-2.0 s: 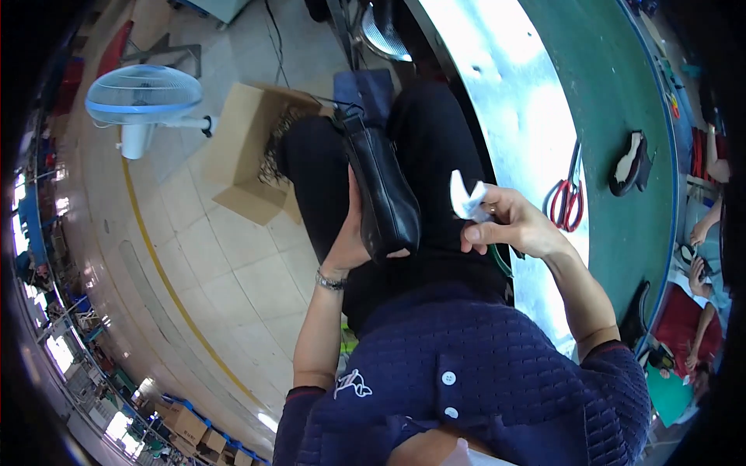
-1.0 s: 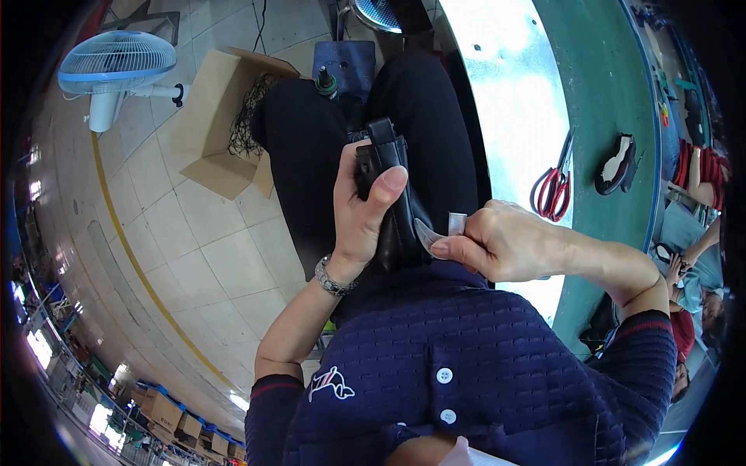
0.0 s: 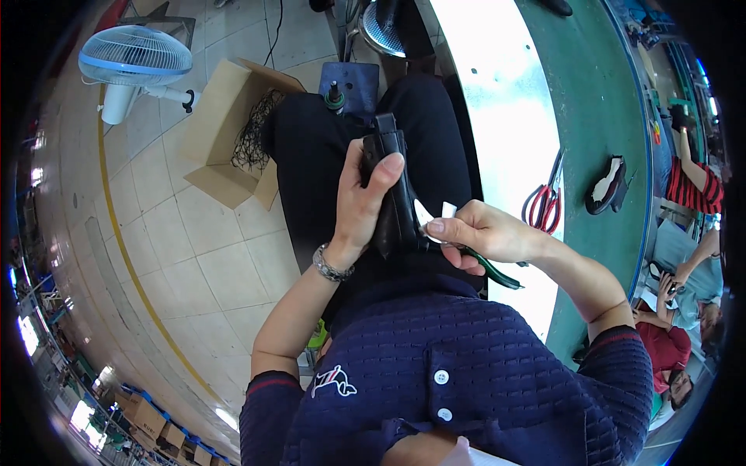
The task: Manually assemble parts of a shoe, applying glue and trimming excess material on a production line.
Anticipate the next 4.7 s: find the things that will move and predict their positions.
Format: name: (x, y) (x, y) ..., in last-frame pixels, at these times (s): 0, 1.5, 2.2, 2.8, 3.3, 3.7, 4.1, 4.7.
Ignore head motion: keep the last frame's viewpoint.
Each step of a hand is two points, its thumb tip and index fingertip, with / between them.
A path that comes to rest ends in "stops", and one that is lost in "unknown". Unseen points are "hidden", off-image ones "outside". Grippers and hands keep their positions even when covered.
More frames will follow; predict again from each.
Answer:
black leather ankle boot: (393, 192) (382, 118) (606, 157) stops
black leather ankle boot: hidden outside outside outside outside (676, 99) (445, 151) (443, 143)
green-handled lasting pliers: (455, 241) (515, 151) stops
left hand: (401, 158)/(393, 157) (380, 14)/(451, 38) (704, 180)/(690, 211) (433, 80)/(452, 83) (337, 124)/(359, 111) (469, 175)/(453, 42) (402, 228)/(365, 130) (405, 138)/(391, 111)
right hand: (430, 223)/(471, 268) (500, 221)/(505, 128) (575, 73)/(588, 67) outside outside (616, 3)/(592, 20) (436, 32)/(423, 33) (412, 179)/(444, 103)

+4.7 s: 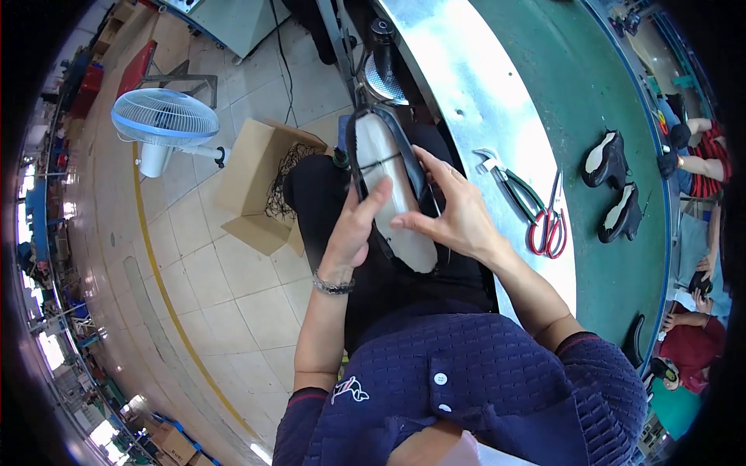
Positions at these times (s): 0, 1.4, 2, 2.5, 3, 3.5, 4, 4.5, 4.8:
black leather ankle boot: (393, 192) (433, 197) (373, 187) (363, 198) (361, 198) (328, 189) (338, 174) (306, 150) (286, 136)
green-handled lasting pliers: (507, 181) (507, 181) (507, 181) (507, 181) (507, 181) (507, 181) (507, 181) (503, 171) (400, 144)
left hand: (388, 187)/(380, 163) (450, 223)/(419, 190) (393, 244)/(363, 174) (392, 257)/(366, 208) (392, 258)/(361, 217) (299, 181)/(272, 156) (309, 109)/(307, 117) (312, 134)/(311, 125) (313, 139)/(310, 128)
right hand: (397, 221)/(418, 150) (471, 233)/(468, 217) (416, 248)/(404, 188) (407, 236)/(384, 184) (386, 222)/(362, 202) (373, 291)/(379, 195) (356, 228)/(374, 175) (508, 189)/(517, 172) (419, 175)/(406, 143)

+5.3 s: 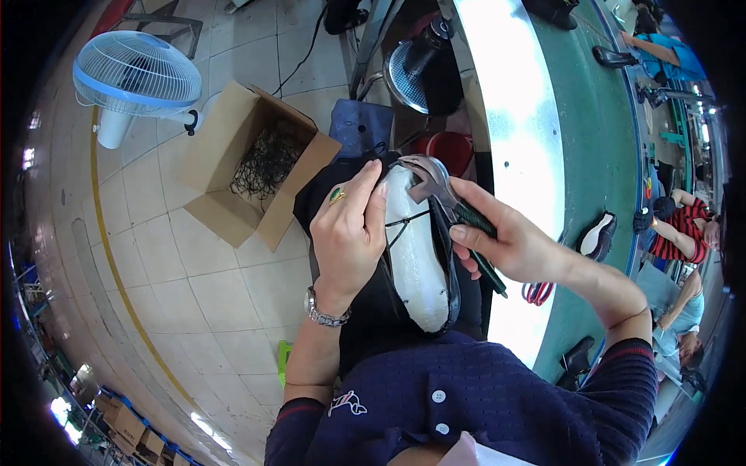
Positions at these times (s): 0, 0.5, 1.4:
green-handled lasting pliers: (457, 212) (460, 206) (468, 155)
left hand: (379, 190)/(377, 169) (377, 203)/(390, 181) (375, 200)/(385, 178)
right hand: (454, 235)/(435, 191) (474, 233)/(458, 183) (456, 213)/(454, 135)

